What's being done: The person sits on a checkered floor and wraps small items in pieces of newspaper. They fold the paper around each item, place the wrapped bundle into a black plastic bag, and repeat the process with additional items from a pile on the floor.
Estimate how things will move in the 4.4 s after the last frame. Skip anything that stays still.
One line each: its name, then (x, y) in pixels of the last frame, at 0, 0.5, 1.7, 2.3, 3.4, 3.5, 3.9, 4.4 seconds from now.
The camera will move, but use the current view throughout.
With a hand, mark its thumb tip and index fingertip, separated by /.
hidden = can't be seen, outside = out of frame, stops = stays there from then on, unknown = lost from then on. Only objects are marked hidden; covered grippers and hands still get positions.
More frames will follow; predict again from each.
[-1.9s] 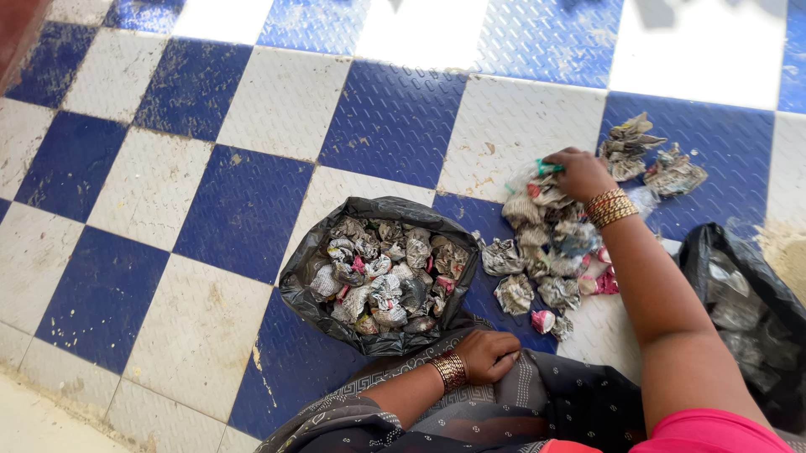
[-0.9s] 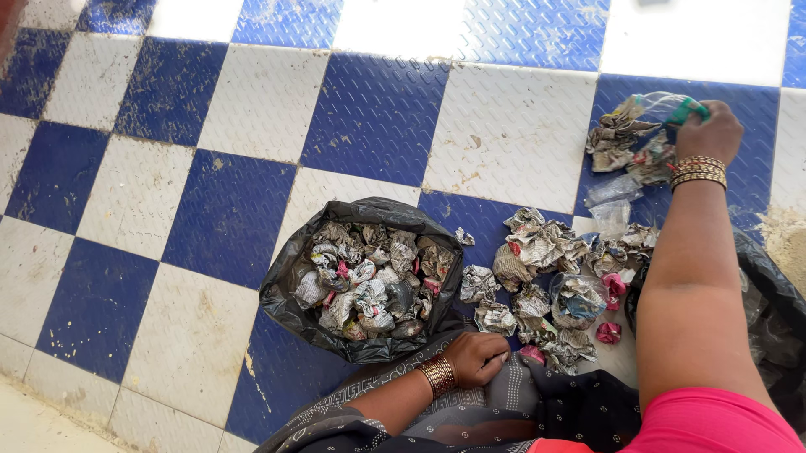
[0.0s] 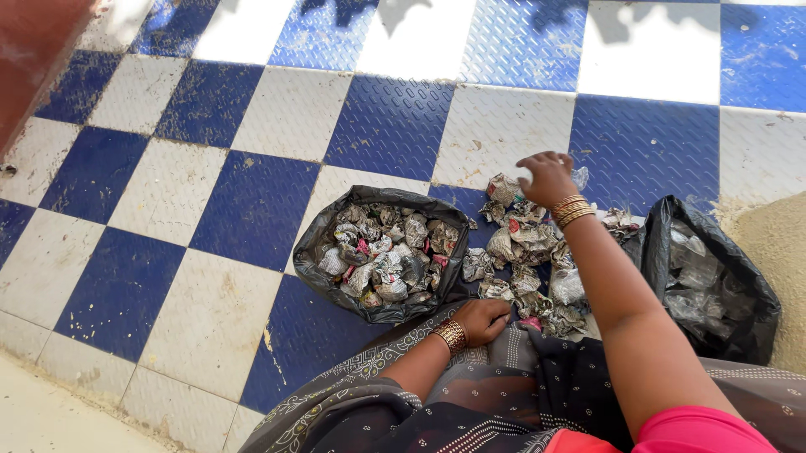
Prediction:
newspaper sheet with orange and blue print: (505, 190) (526, 198) (517, 216) (589, 229) (581, 233) (579, 233) (569, 227) (537, 218)
black plastic bag of newspaper bundles: (383, 253) (383, 253) (383, 253) (383, 253) (419, 240) (420, 243) (420, 251) (425, 297)
left hand: (506, 318)/(508, 313) (513, 321)/(510, 300) (505, 257)/(499, 263) (523, 258)/(517, 247) (529, 211)/(513, 180) (519, 229)/(494, 188) (475, 272)/(470, 261) (558, 287)/(542, 275)
right hand: (521, 180)/(519, 165) (531, 219)/(530, 193) (571, 310)/(581, 281) (614, 264)/(615, 249) (611, 260)/(614, 246) (609, 263)/(612, 249) (615, 273)/(612, 260) (561, 313)/(584, 274)

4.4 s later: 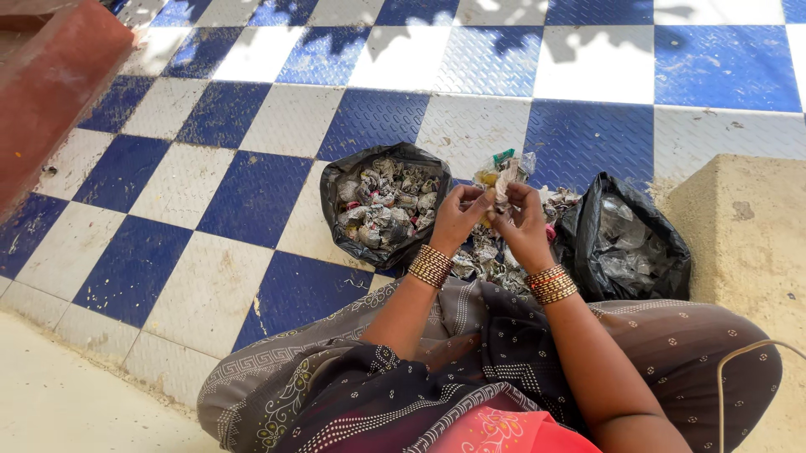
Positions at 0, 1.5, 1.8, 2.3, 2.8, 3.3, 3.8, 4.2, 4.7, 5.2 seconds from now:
newspaper sheet with orange and blue print: (499, 191) (492, 235) (501, 224) (481, 202) (492, 210) (489, 185) (492, 205) (491, 212) (489, 218) (477, 214)
left hand: (488, 195)/(481, 196) (468, 215)/(450, 186) (471, 203)/(470, 207) (460, 192)/(455, 192) (450, 188)/(453, 191) (418, 188)/(436, 188) (479, 203)/(487, 169) (487, 217)/(479, 160) (475, 225)/(461, 176) (484, 225)/(474, 173)
right hand: (491, 215)/(509, 187) (515, 203)/(519, 199) (548, 183)/(553, 174) (503, 204)/(494, 203) (523, 198)/(521, 190) (533, 214)/(530, 219) (535, 208)/(524, 190) (510, 228)/(510, 182) (546, 217)/(548, 183) (488, 241)/(496, 185)

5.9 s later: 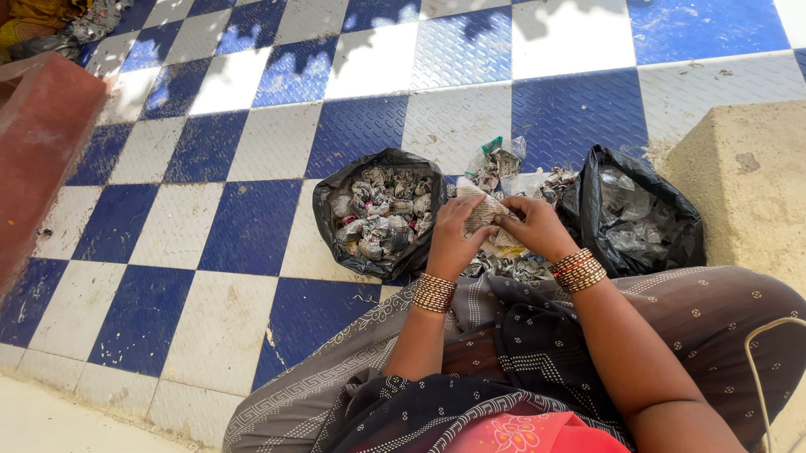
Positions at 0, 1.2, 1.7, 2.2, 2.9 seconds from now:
newspaper sheet with orange and blue print: (487, 219) (471, 222) (491, 207) (470, 214) (470, 210)
left hand: (492, 229)/(482, 196) (456, 214)/(457, 207) (484, 222)/(479, 207) (456, 210)/(452, 205) (465, 216)/(461, 207)
right hand: (500, 221)/(502, 207) (481, 234)/(469, 211) (495, 211)/(498, 196) (473, 239)/(467, 205) (482, 221)/(470, 208)

